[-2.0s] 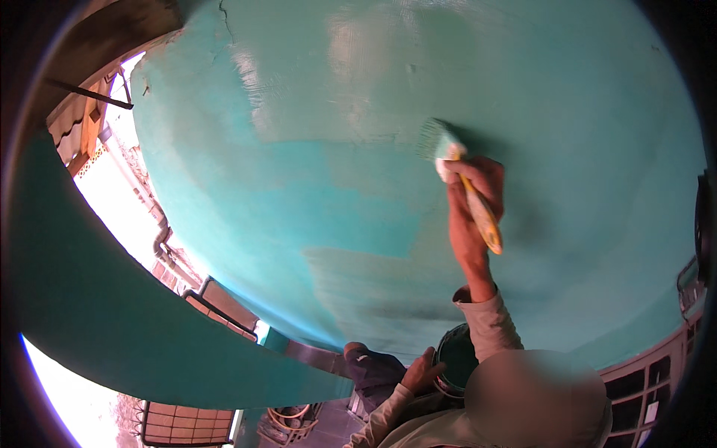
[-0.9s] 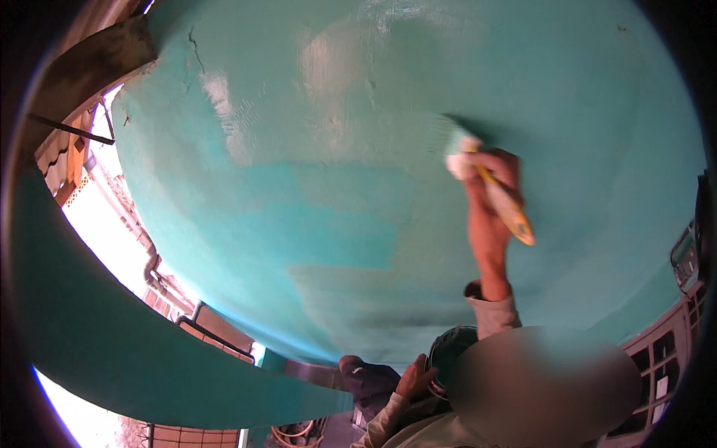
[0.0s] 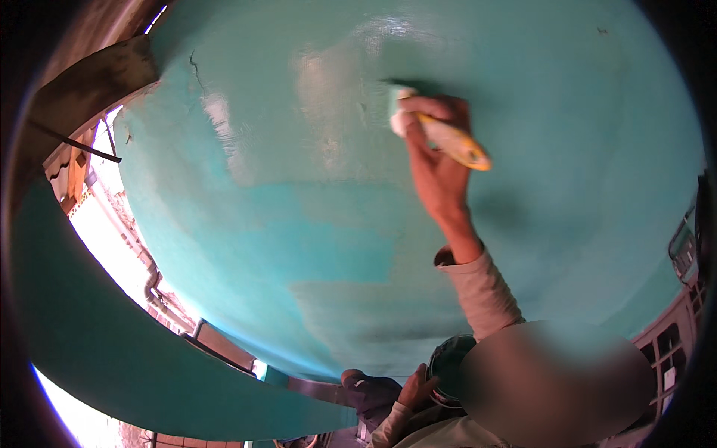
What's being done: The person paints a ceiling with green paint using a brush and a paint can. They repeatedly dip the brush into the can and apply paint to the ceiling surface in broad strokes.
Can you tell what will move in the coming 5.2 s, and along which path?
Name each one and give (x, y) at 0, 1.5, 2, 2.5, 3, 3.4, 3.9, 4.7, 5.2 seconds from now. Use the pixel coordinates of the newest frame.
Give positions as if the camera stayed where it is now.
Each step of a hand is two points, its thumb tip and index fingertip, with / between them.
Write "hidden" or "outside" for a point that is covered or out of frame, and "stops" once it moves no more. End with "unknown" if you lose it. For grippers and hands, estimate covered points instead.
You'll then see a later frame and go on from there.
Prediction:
paintbrush with yellow handle: (432, 128) (444, 372) (442, 370) (452, 369) (477, 354) (490, 348) (465, 306) (318, 230) (413, 226)
small bucket of green paint: (450, 367) (457, 374) (460, 372) (463, 373) (462, 378) (462, 380) (462, 377) (449, 377) (453, 373)
left hand: (438, 378)/(427, 373) (431, 377)/(419, 357) (436, 377)/(418, 353) (431, 382)/(425, 371) (436, 386)/(429, 379) stops
right hand: (408, 119)/(409, 107) (448, 381)/(448, 376) (443, 379)/(445, 375) (448, 378)/(443, 373) (479, 354)/(475, 352) (504, 340)/(493, 338) (483, 309)/(471, 294) (316, 238)/(305, 227) (413, 234)/(401, 223)

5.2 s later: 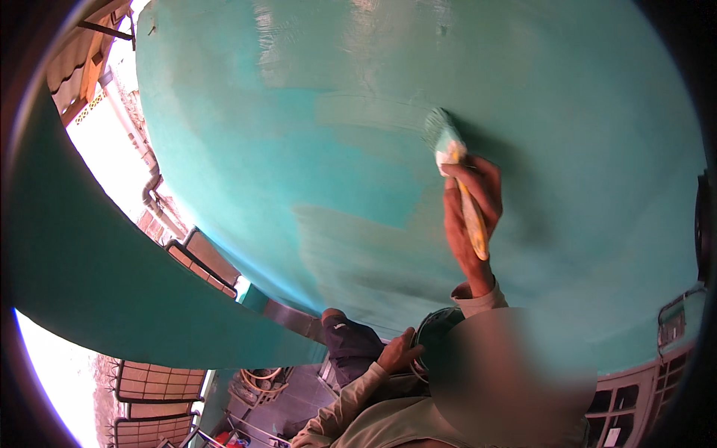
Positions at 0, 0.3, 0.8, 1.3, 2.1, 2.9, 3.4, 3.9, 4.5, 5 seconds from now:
paintbrush with yellow handle: (457, 174) (491, 199) (314, 151) (260, 146) (317, 140) (495, 207) (329, 176) (293, 163) (317, 172) (382, 194)
small bucket of green paint: (437, 342) (435, 340) (449, 352) (435, 356) (430, 354) (438, 345) (455, 336) (444, 349) stops
right hand: (453, 182)/(447, 166) (477, 209)/(472, 190) (309, 166)/(297, 147) (257, 158)/(247, 144) (310, 151)/(301, 138) (480, 213)/(473, 197) (322, 189)/(312, 174) (287, 174)/(277, 166) (313, 179)/(306, 172) (376, 200)/(370, 191)

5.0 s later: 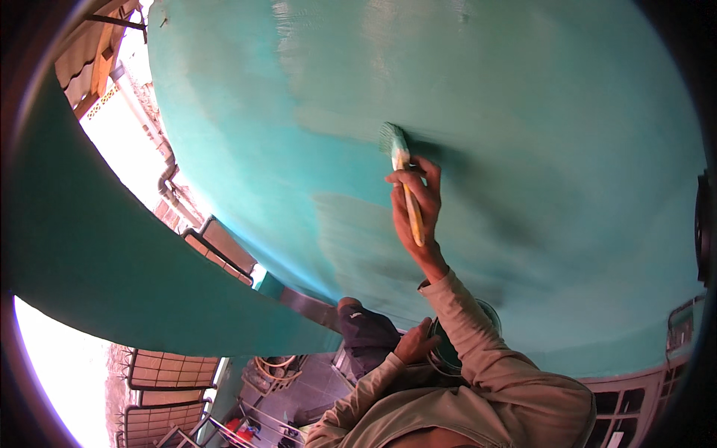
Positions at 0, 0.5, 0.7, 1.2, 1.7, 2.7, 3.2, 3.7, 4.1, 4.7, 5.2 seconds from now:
paintbrush with yellow handle: (404, 179) (494, 213) (428, 185) (426, 187) (445, 206) (335, 145) (363, 169) (377, 173) (500, 226) (373, 167) (553, 262)
small bucket of green paint: (459, 339) (462, 339) (472, 331) (462, 338) (469, 333) (456, 332) (462, 316) (470, 329) (457, 338) (466, 326) (461, 339)
right hand: (397, 185)/(392, 176) (475, 218)/(475, 203) (413, 194)/(411, 177) (416, 188)/(414, 182) (432, 210)/(435, 194) (327, 152)/(323, 138) (343, 180)/(350, 165) (368, 177)/(364, 167) (487, 226)/(493, 214) (362, 175)/(367, 160) (548, 264)/(550, 256)

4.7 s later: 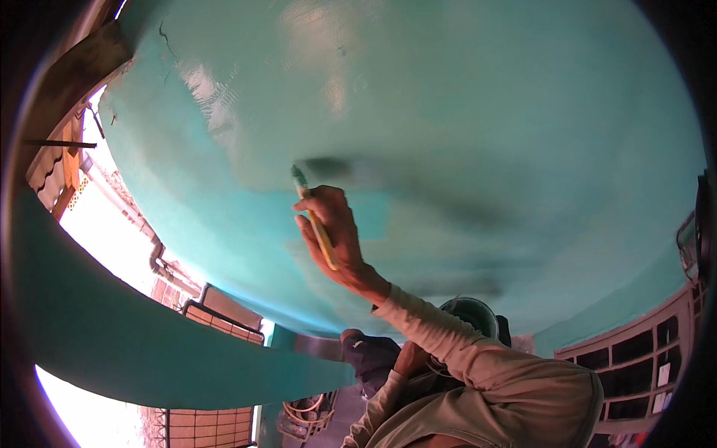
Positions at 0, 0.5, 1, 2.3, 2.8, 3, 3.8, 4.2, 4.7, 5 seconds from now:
paintbrush with yellow handle: (311, 211) (513, 242) (463, 321) (490, 328) (494, 338) (496, 339) (393, 288) (288, 243) (323, 233) (331, 253)
small bucket of green paint: (465, 325) (462, 339) (459, 336) (460, 336) (462, 338) (463, 337) (462, 339) stops
right hand: (305, 220)/(302, 207) (508, 246)/(509, 237) (461, 331)/(454, 328) (513, 314)/(501, 319) (530, 335)/(520, 334) (524, 347)/(518, 343) (409, 306)/(400, 310) (293, 248)/(291, 259) (328, 238)/(326, 250) (333, 264)/(335, 270)

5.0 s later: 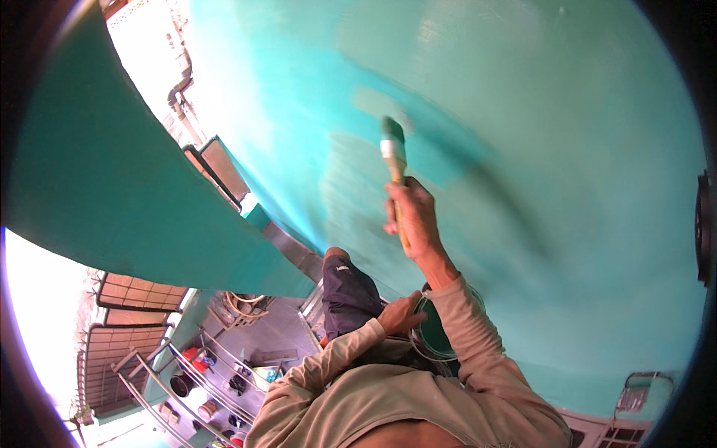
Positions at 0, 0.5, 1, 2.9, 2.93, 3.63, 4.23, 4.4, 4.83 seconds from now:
paintbrush with yellow handle: (395, 170) (345, 138) (376, 137) (350, 119) (342, 110) (453, 164) (428, 170) (453, 195) (430, 181)
right hand: (392, 183)/(388, 189) (349, 149)/(341, 160) (376, 147)/(366, 154) (353, 125)/(341, 137) (345, 118)/(335, 130) (455, 174)/(435, 180) (432, 180)/(418, 187) (452, 206)/(436, 210) (434, 193)/(420, 199)

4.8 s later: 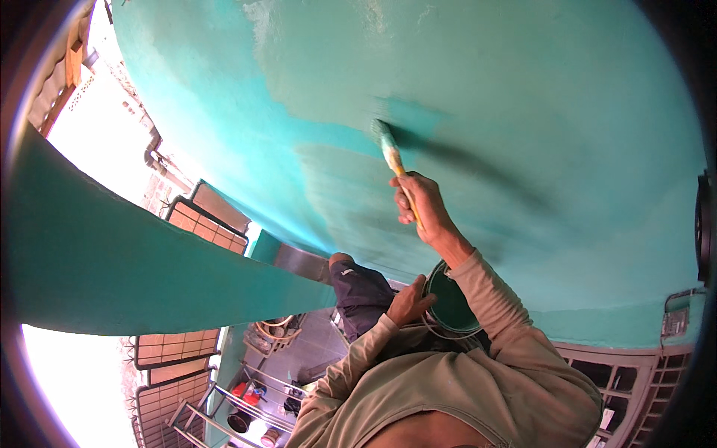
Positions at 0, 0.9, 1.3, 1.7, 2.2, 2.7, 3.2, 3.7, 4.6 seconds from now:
paintbrush with yellow handle: (397, 167) (372, 137) (464, 178) (405, 154) (454, 175) (351, 143) (476, 184) (347, 154) (367, 177)
small bucket of green paint: (454, 300) (453, 298) (459, 297) (452, 297) (460, 299) (462, 291) (453, 300) (465, 290) (463, 290)
right hand: (403, 178)/(393, 187) (387, 153)/(376, 167) (472, 198)/(455, 201) (421, 167)/(400, 177) (443, 183)/(432, 185) (352, 152)/(339, 164) (479, 191)/(458, 193) (341, 165)/(332, 173) (352, 179)/(349, 185)

